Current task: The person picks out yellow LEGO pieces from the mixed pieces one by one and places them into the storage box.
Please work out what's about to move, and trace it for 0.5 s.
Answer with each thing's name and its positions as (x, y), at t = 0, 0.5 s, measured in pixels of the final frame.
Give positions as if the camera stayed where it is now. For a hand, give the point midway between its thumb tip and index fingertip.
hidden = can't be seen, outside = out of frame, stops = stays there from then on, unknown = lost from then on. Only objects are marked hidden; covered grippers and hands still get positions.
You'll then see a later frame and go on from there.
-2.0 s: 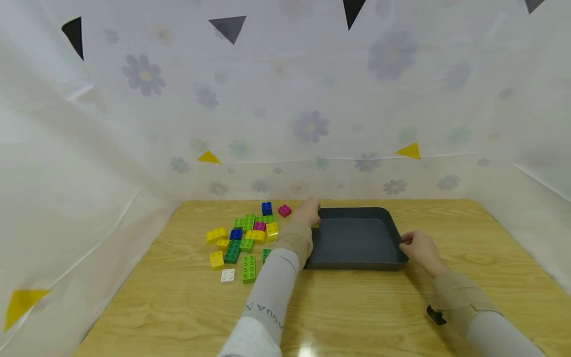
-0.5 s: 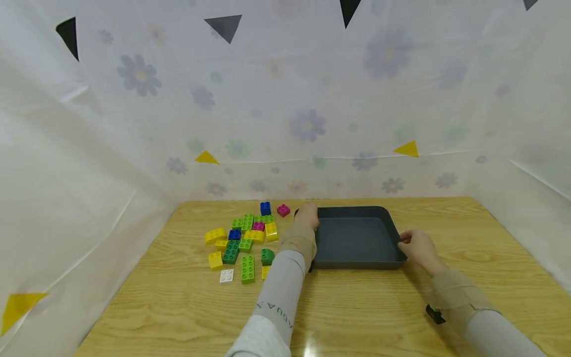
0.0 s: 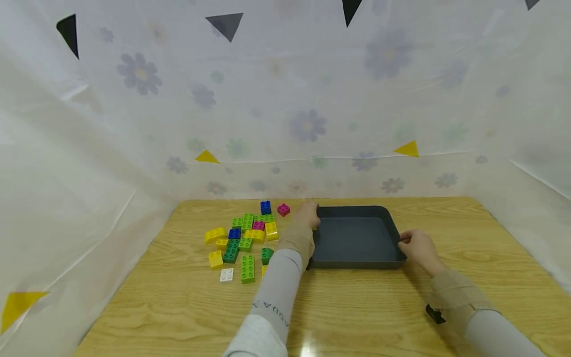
left hand: (321, 213) (312, 190)

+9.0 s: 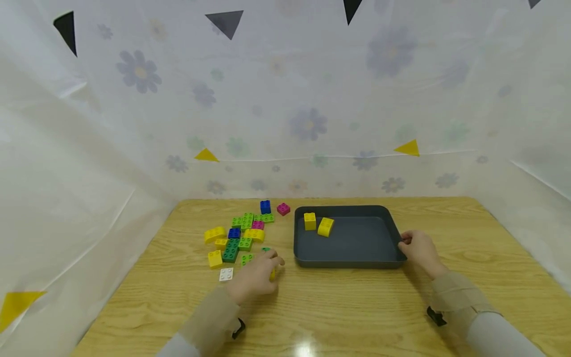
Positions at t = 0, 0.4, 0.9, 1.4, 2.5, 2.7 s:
flat yellow square brick: (272, 274) (271, 274) (272, 274) (276, 272) (327, 214) (337, 209)
left hand: (282, 276) (276, 278) (275, 280) (280, 275) (331, 220) (339, 214)

